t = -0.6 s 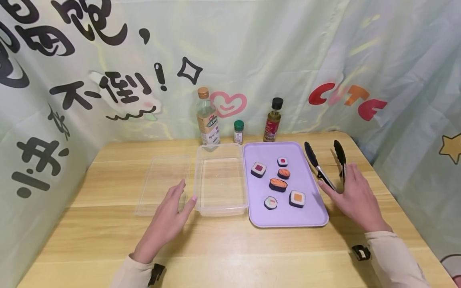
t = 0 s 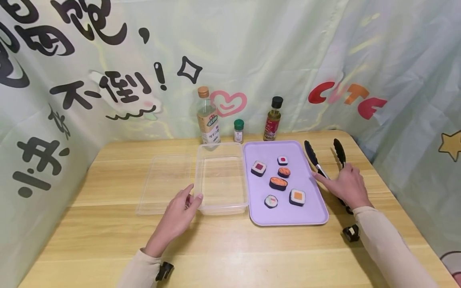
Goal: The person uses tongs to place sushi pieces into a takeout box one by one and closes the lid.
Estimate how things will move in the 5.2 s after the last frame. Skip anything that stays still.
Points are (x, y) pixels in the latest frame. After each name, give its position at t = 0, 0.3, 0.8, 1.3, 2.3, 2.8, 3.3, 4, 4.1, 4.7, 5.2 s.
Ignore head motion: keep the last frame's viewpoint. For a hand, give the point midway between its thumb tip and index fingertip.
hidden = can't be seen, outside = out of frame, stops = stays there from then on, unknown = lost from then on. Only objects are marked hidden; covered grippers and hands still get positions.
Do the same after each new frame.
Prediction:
black-tipped metal tongs: (331, 170) (331, 170) (333, 171) (339, 176) (334, 205) (331, 210) (328, 209) (327, 208) (328, 207) (330, 196) (316, 173)
square sushi roll with orange center: (297, 198) (297, 198) (297, 198) (297, 198) (297, 198) (297, 198) (297, 198) (298, 197) (298, 195) (300, 184) (287, 163)
right hand: (335, 174) (335, 174) (335, 175) (347, 176) (343, 210) (338, 216) (338, 216) (337, 214) (338, 213) (341, 200) (328, 178)

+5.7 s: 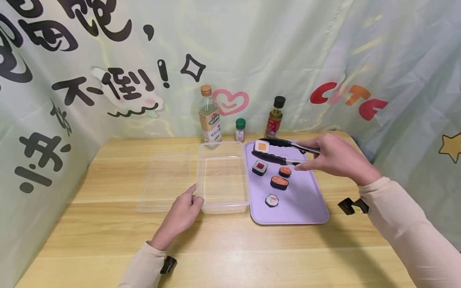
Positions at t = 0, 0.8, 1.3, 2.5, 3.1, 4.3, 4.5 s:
black-tipped metal tongs: (290, 153) (246, 153) (232, 156) (228, 161) (229, 162) (271, 154) (283, 158)
square sushi roll with orange center: (261, 148) (223, 153) (212, 161) (210, 168) stops
right hand: (300, 158) (255, 156) (240, 159) (235, 164) (236, 166) (282, 157) (294, 163)

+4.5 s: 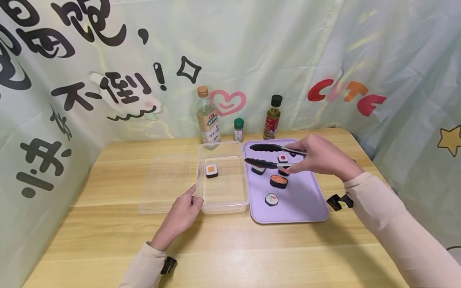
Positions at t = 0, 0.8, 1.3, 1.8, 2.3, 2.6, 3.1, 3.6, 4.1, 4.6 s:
black-tipped metal tongs: (280, 157) (303, 181) (305, 186) (306, 187) (308, 184) (308, 178) (302, 165) (287, 153) (268, 149) (252, 148)
large oval orange roe sushi: (279, 181) (279, 181) (279, 181) (279, 182) (281, 179) (281, 172) (274, 159) (261, 150) (243, 146) (229, 148)
right hand: (291, 161) (314, 184) (316, 191) (315, 192) (317, 189) (318, 183) (311, 170) (298, 158) (279, 152) (262, 151)

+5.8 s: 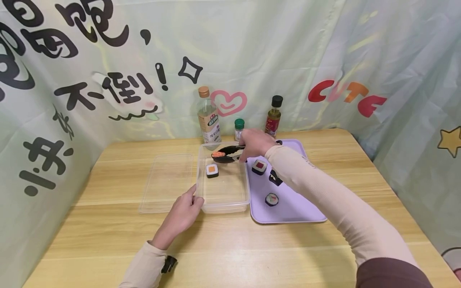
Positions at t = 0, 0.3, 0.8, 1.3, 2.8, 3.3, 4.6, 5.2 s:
black-tipped metal tongs: (237, 153) (237, 153) (236, 154) (237, 154) (274, 149) (297, 163) (309, 176) (306, 166)
small round orange roe sushi: (285, 171) (285, 171) (285, 171) (285, 171) (285, 171) (285, 171) (284, 170) (281, 160)
right hand: (246, 159) (245, 157) (242, 154) (245, 156) (284, 152) (306, 167) (318, 181) (315, 171)

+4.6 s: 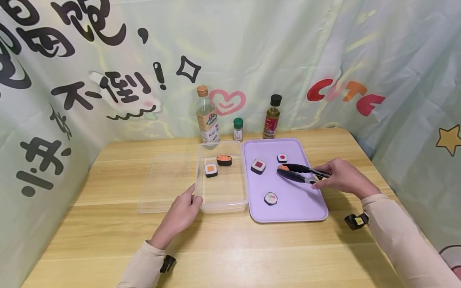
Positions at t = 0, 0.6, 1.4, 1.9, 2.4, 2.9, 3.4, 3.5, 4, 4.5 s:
black-tipped metal tongs: (308, 175) (305, 165) (278, 150) (258, 151) (243, 158) (232, 168) (228, 173) (228, 173) (229, 173) (230, 166)
small round orange roe sushi: (283, 170) (280, 159) (253, 148) (235, 152) (223, 163) (212, 176) (209, 182) stops
right hand: (316, 181) (314, 170) (288, 154) (269, 154) (253, 160) (240, 172) (234, 175) (234, 176) (235, 174) (237, 168)

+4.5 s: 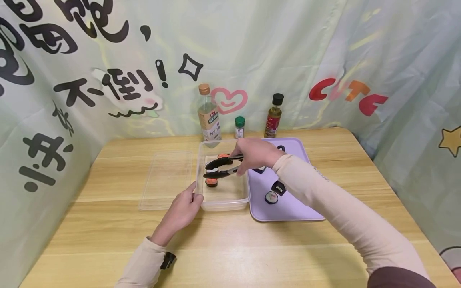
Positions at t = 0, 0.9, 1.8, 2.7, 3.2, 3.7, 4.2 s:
black-tipped metal tongs: (231, 165) (267, 153) (284, 164) (285, 169) (287, 164) (288, 156) (282, 151)
square sushi roll with dark red center: (259, 166) (259, 166) (259, 166) (260, 164) (262, 159) (262, 151) (256, 146)
right hand: (238, 167) (278, 157) (293, 168) (294, 173) (297, 168) (298, 160) (293, 154)

